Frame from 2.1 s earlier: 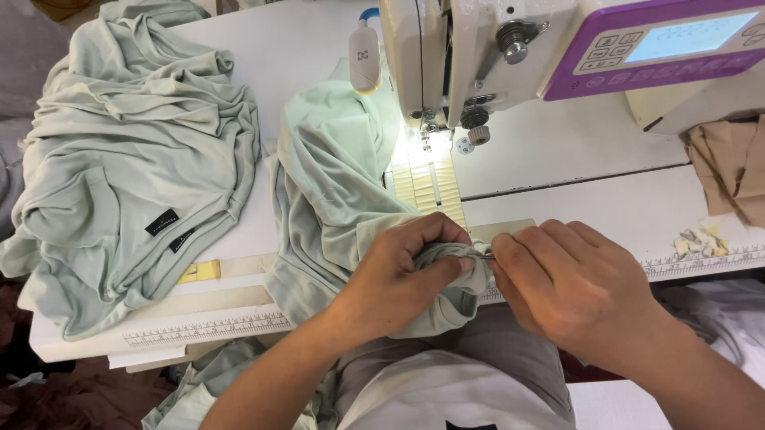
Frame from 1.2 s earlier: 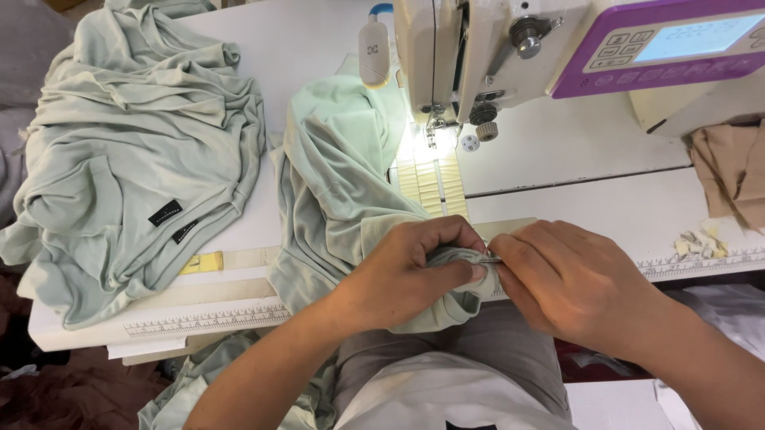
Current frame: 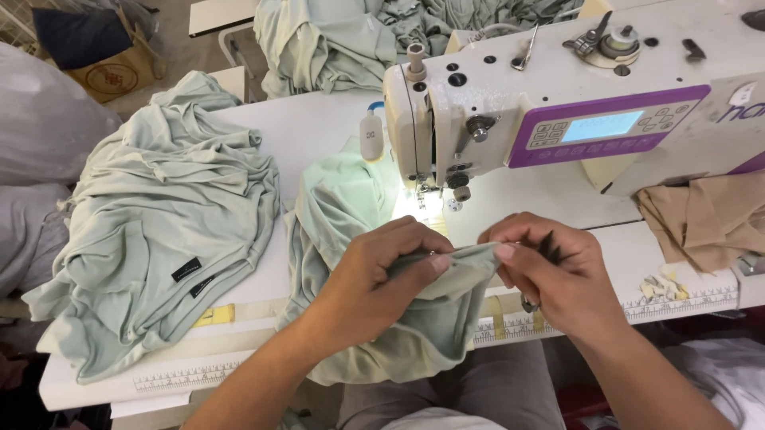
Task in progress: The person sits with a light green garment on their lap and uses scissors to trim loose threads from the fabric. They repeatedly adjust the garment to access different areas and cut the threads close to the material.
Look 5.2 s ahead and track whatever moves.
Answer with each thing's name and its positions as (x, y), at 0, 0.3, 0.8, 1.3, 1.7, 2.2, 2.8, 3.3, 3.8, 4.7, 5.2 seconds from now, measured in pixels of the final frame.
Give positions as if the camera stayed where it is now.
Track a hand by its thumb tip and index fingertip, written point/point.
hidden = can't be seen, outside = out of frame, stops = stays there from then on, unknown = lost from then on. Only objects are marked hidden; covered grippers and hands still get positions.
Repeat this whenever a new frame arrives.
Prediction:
light green shirt: (371, 263) (367, 259) (367, 254) (373, 264) (363, 251) (355, 236) (358, 240) stops
black thread snips: (538, 269) (535, 260) (523, 261) (454, 235) (420, 222) hidden hidden hidden hidden hidden hidden
left hand: (443, 257)/(457, 261) (451, 277)/(452, 275) (450, 272)/(446, 263) (377, 205)/(387, 196) (389, 214)/(388, 191) (393, 213)/(392, 201) (397, 216)/(398, 206) (399, 222)/(399, 208) (399, 222)/(400, 209) (398, 212)/(391, 205) (398, 217)/(395, 203)
right hand: (501, 244)/(485, 248) (498, 238)/(490, 250) (467, 266)/(468, 258) (403, 261)/(392, 237) (404, 212)/(402, 208) (411, 213)/(413, 226) stops

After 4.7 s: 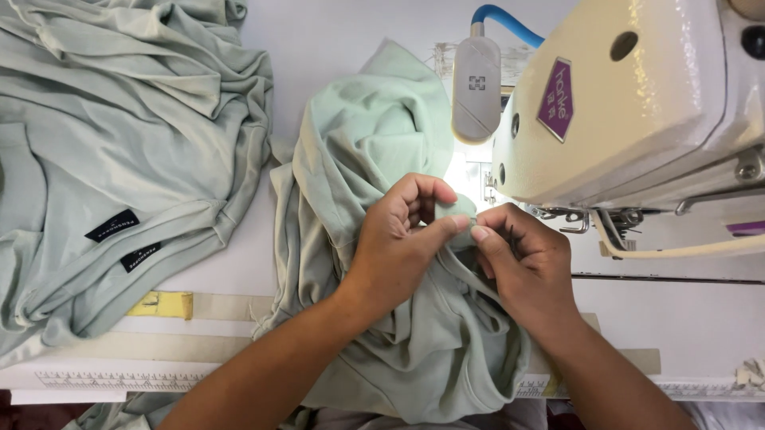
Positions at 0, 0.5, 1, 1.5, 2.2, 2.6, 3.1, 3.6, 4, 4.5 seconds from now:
black thread snips: hidden hidden (507, 250) (487, 240) (489, 240) (486, 243) (481, 241) (491, 246) (485, 246) (483, 242)
right hand: (479, 222)/(472, 242) (485, 222)/(478, 244) (478, 239)/(480, 229) (480, 238)/(484, 216) (481, 237)/(483, 221) (476, 241)/(478, 224) stops

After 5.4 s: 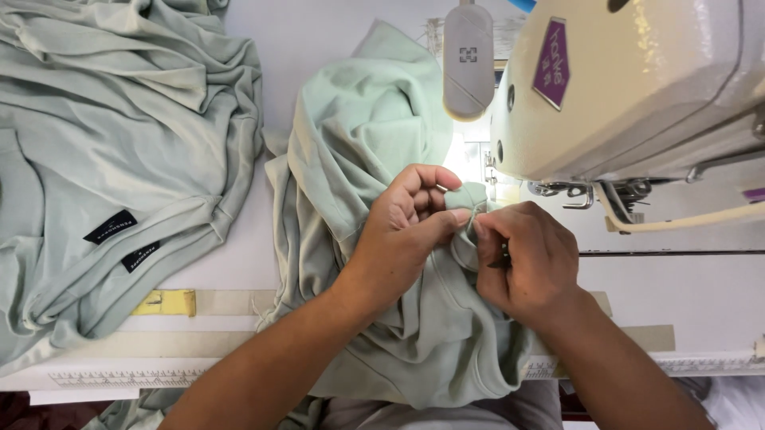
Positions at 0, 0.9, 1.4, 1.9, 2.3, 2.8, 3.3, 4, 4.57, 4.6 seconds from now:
light green shirt: (388, 223) (387, 228) (386, 224) (387, 221) (390, 220) (390, 218) (392, 216) (388, 224) outside outside
black thread snips: (504, 251) (525, 279) (520, 238) hidden hidden hidden hidden (526, 222) outside outside
left hand: (464, 213)/(454, 185) (450, 201)/(444, 175) (470, 210)/(463, 185) (466, 228)/(474, 185) (462, 207)/(456, 181) (467, 210)/(450, 179) (470, 211)/(457, 175) (481, 243)/(473, 188) unknown
right hand: (483, 219)/(482, 217) (492, 243)/(487, 255) (492, 214)/(477, 226) (502, 198)/(496, 214) (484, 208)/(479, 226) (485, 208)/(483, 220) (484, 212)/(484, 227) (492, 207)/(488, 223) outside outside

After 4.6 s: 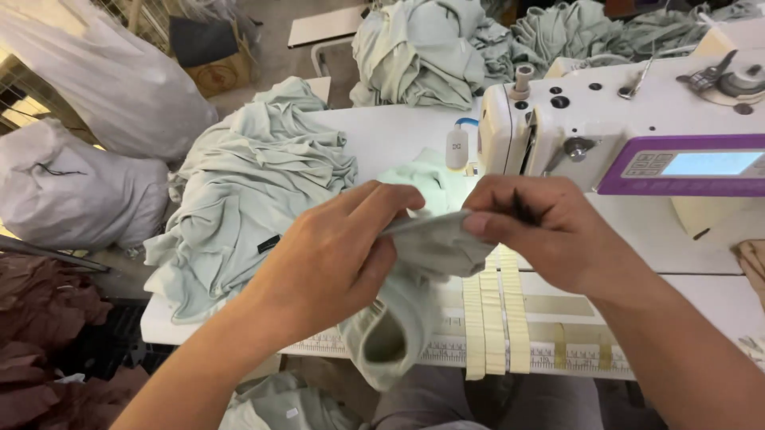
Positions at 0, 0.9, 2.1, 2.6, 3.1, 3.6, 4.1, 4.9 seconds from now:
light green shirt: (412, 263) (449, 296) (453, 275) (441, 266) (436, 254) (435, 241) stops
black thread snips: (521, 210) (578, 262) (562, 270) (538, 260) (521, 253) (508, 247) (510, 246) (509, 256)
left hand: (379, 236)/(414, 208) (474, 271)/(488, 264) (448, 231)/(474, 219) (449, 227)/(453, 198) (463, 222)/(454, 204) (469, 228)/(470, 228) (477, 226)/(469, 228) (469, 230)/(471, 229)
right hand: (469, 218)/(463, 234) (510, 262)/(502, 253) (511, 258)/(517, 249) (476, 295)/(459, 254) (485, 232)/(484, 236) (485, 237)/(486, 236) (491, 235)/(487, 235) (484, 238)/(483, 229)

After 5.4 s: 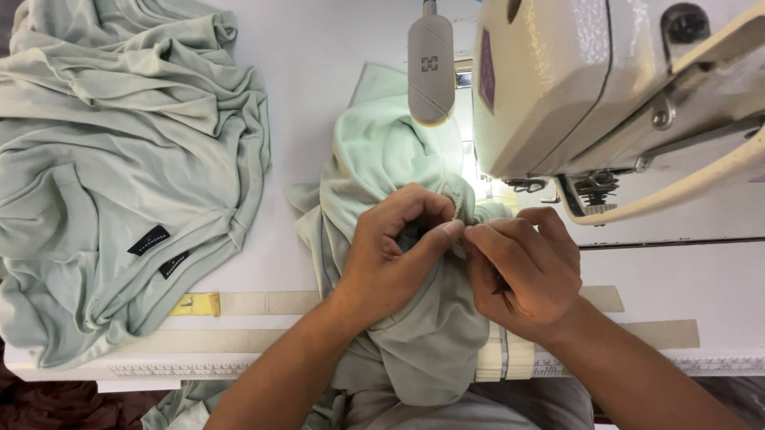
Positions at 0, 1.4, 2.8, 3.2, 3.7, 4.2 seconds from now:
black thread snips: (500, 281) (483, 248) (507, 283) (505, 286) (499, 282) (508, 282)
left hand: (460, 219)/(457, 223) (457, 225)/(471, 231) (459, 229)/(471, 233) (453, 229)/(465, 232) (458, 232)/(472, 236) (460, 236)/(461, 232)
right hand: (475, 235)/(463, 231) (477, 257)/(481, 283) (500, 244)/(464, 284) (480, 253)/(462, 276) (479, 257)/(478, 290) (498, 247)/(463, 287)

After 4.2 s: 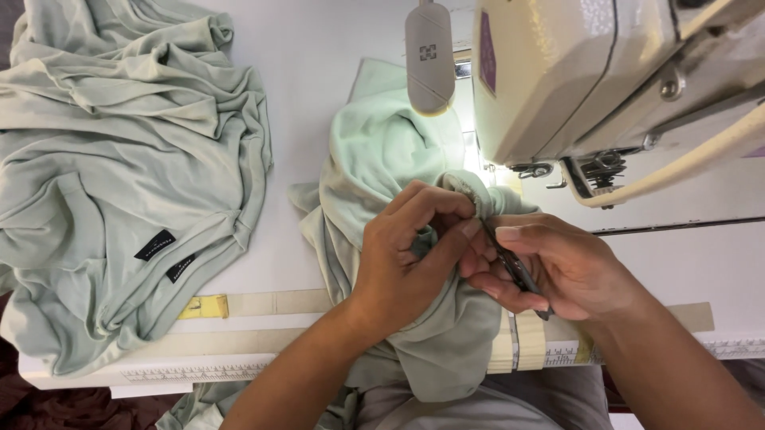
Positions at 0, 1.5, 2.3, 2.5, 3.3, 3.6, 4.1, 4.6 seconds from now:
light green shirt: (404, 227) (408, 221) (423, 329) (443, 381) (460, 392) (255, 296) (351, 191) (352, 181)
black thread snips: (516, 269) (512, 279) (574, 336) (649, 404) (712, 425) (522, 319) (495, 200) (501, 193)
left hand: (466, 224)/(467, 220) (465, 233)/(476, 238) (469, 346)/(501, 330) outside/(524, 389) (567, 414)/(563, 416) outside (453, 160)/(454, 146) (456, 176)/(462, 166)
right hand: (505, 233)/(471, 276) (500, 253)/(472, 290) (527, 317)/(510, 312) (556, 376)/(566, 360) (594, 392)/(592, 404) (488, 346)/(482, 272) (475, 204)/(482, 183) (487, 198)/(499, 185)

